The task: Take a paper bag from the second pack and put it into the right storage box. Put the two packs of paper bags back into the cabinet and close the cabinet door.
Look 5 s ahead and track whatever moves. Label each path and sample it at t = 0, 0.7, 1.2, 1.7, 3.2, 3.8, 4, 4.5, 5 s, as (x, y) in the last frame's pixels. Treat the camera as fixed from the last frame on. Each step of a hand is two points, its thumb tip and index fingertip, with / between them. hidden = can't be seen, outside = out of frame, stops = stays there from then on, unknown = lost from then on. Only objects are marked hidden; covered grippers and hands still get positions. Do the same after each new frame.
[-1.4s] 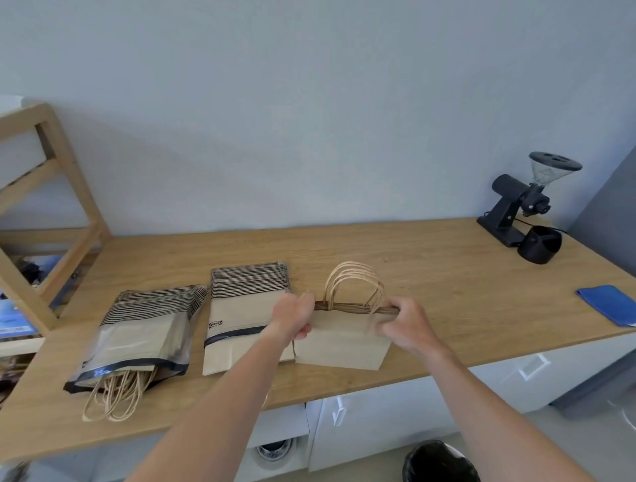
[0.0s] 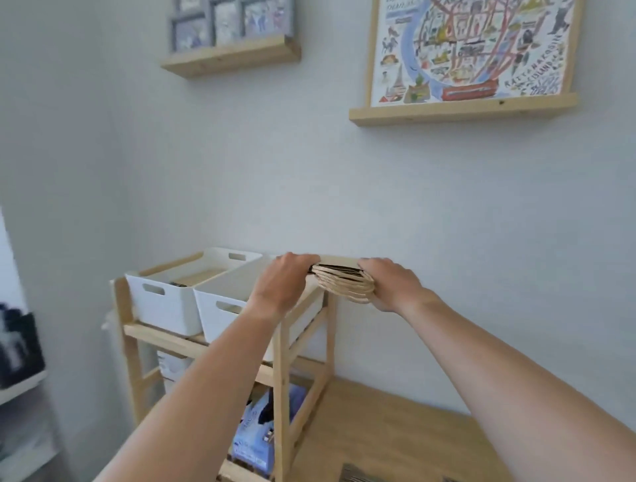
stack of brown paper bags: (336, 268) (257, 284) (260, 294) (260, 293) hidden hidden hidden hidden hidden
smaller striped plastic pack of paper bags: (360, 475) hidden hidden hidden outside outside outside outside outside
left hand: (287, 277)/(314, 273) (227, 287)/(240, 292) (222, 281)/(237, 279) (239, 280)/(242, 270) outside outside outside unknown
right hand: (372, 282)/(365, 282) (286, 292)/(281, 290) (269, 325)/(281, 308) (275, 323)/(278, 303) outside outside outside unknown

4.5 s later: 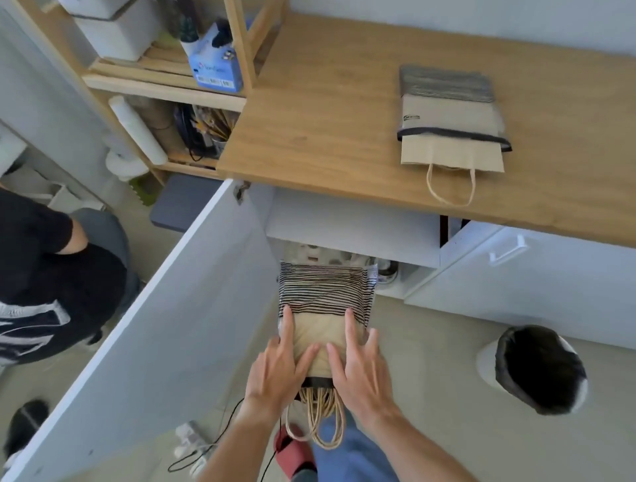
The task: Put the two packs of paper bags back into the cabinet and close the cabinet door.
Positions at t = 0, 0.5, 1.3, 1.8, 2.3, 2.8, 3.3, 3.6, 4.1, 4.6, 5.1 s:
smaller striped plastic pack of paper bags: (324, 323) (320, 250) (314, 200) (313, 209) stops
larger striped plastic pack of paper bags: (450, 117) (450, 117) (450, 117) (450, 117) (450, 117) (450, 101) (443, 132) (421, 188) (382, 313) (384, 264) (385, 223)
left hand: (317, 344)/(286, 303) (320, 292)/(306, 242) (306, 223)/(298, 197) (319, 246)/(309, 228) (429, 161)/(415, 126) (450, 121)/(430, 106) (427, 147)/(417, 122) (403, 204)/(391, 176) (346, 332)/(347, 344) (372, 273)/(369, 255) (376, 227)/(373, 213)
right hand: (328, 344)/(349, 312) (328, 266)/(337, 249) (322, 210)/(337, 198) (359, 241)/(373, 222) (470, 130)/(485, 120) (469, 113)/(493, 96) (460, 150)/(481, 134) (435, 210)/(458, 193) (398, 342)/(423, 319) (400, 280)/(412, 266) (395, 230)/(403, 220)

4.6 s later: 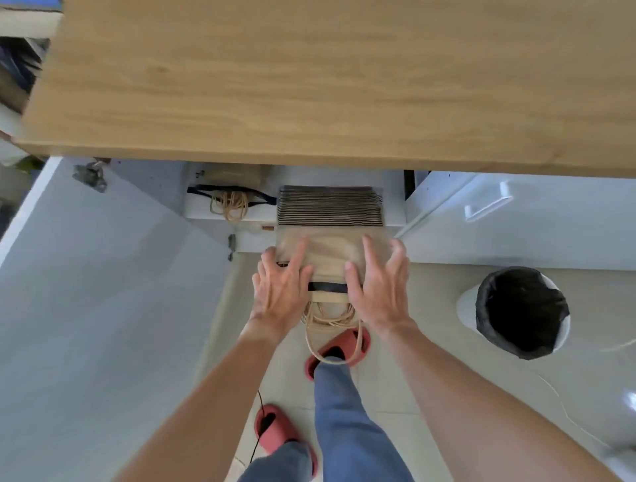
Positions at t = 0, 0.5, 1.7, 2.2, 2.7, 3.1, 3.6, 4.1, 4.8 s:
larger striped plastic pack of paper bags: (329, 241) (337, 177) (335, 179) (335, 179) (335, 179) (335, 179) (335, 179) hidden hidden
white cabinet door: (104, 318) (104, 318) (104, 318) (140, 333) (192, 344) (239, 294) (290, 246) (262, 196) (263, 142)
left hand: (309, 260)/(304, 234) (324, 185)/(319, 167) outside outside outside (391, 481)/(351, 434) (431, 335)/(419, 270) (396, 222)/(413, 157) (427, 136)/(399, 101)
right hand: (349, 262)/(366, 239) (348, 185)/(358, 171) outside outside outside/(299, 433) (454, 424)/(463, 355) (480, 304)/(521, 240) (446, 203)/(498, 130) (447, 141)/(457, 109)

